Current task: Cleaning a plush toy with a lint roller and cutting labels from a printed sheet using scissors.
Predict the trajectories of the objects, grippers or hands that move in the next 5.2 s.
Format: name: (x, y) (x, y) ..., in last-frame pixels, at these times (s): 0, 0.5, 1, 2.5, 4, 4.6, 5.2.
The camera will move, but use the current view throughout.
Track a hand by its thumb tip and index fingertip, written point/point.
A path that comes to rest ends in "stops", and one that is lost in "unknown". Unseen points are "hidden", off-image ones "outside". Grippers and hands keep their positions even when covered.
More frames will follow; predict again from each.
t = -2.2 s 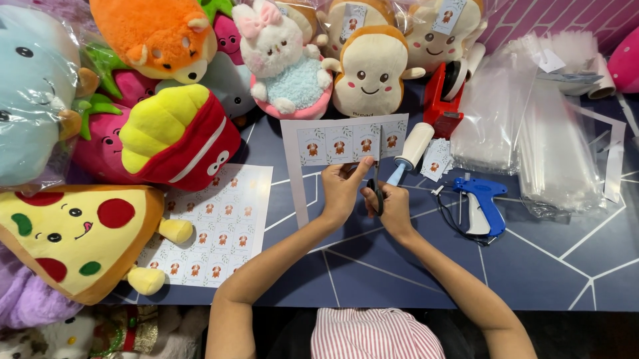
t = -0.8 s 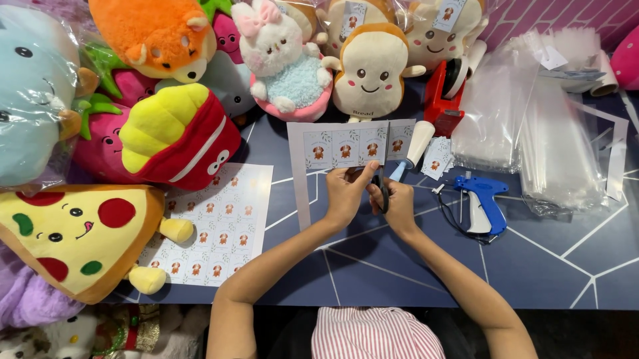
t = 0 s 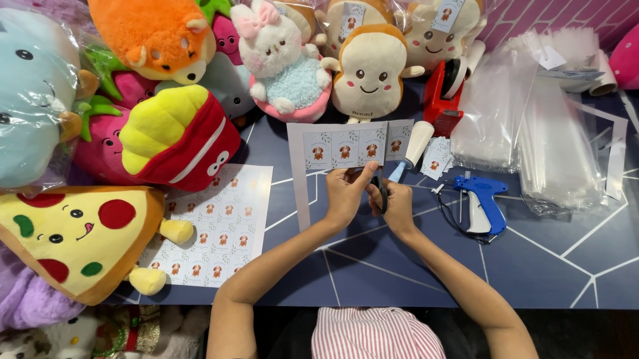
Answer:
black-handled scissors: (381, 177) (381, 177) (366, 182) (429, 152) (397, 194) stops
printed label strip with white border: (346, 150) (345, 149) (299, 120) (391, 132) (362, 131) stops
left hand: (374, 169)/(368, 164) (370, 169)/(365, 163) (332, 126)/(332, 135) (372, 181)/(364, 173) (359, 157)/(357, 151) (367, 162)/(363, 156) (370, 157)/(368, 154)
right hand: (365, 181)/(373, 207) (363, 181)/(372, 208) (354, 197)/(367, 206) (394, 155)/(401, 162) (385, 213)/(394, 216) (387, 211)/(397, 226) (391, 210)/(394, 221)

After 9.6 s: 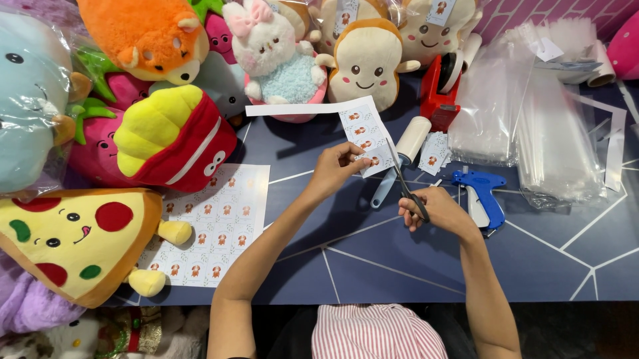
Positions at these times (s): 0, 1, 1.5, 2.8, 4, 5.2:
printed label strip with white border: (365, 132) (364, 131) (364, 131) (363, 129) (355, 122) (354, 120)

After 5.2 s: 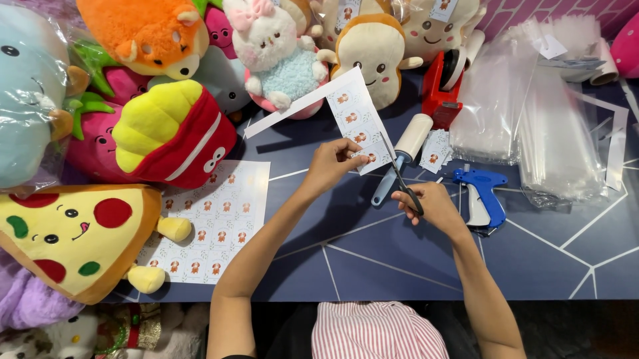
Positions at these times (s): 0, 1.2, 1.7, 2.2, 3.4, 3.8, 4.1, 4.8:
black-handled scissors: (399, 177) (401, 180) (411, 211) (437, 179) (520, 213) (517, 218) stops
printed label strip with white border: (355, 117) (358, 119) (359, 140) stops
single small dog label: hidden hidden (360, 163) (350, 144) (348, 165) (345, 163) (347, 165) (348, 175)
left hand: (368, 161)/(363, 155) (366, 161)/(364, 152) (356, 162)/(353, 150) (344, 144)/(347, 139) (342, 165)/(342, 165) (342, 166)/(341, 165) stops
right hand: (393, 194)/(400, 209) (391, 199)/(400, 211) (407, 230)/(421, 239) (429, 189)/(422, 179) (526, 227)/(530, 227) (447, 187)/(445, 180) (372, 170)/(370, 156) (371, 154)/(371, 155)

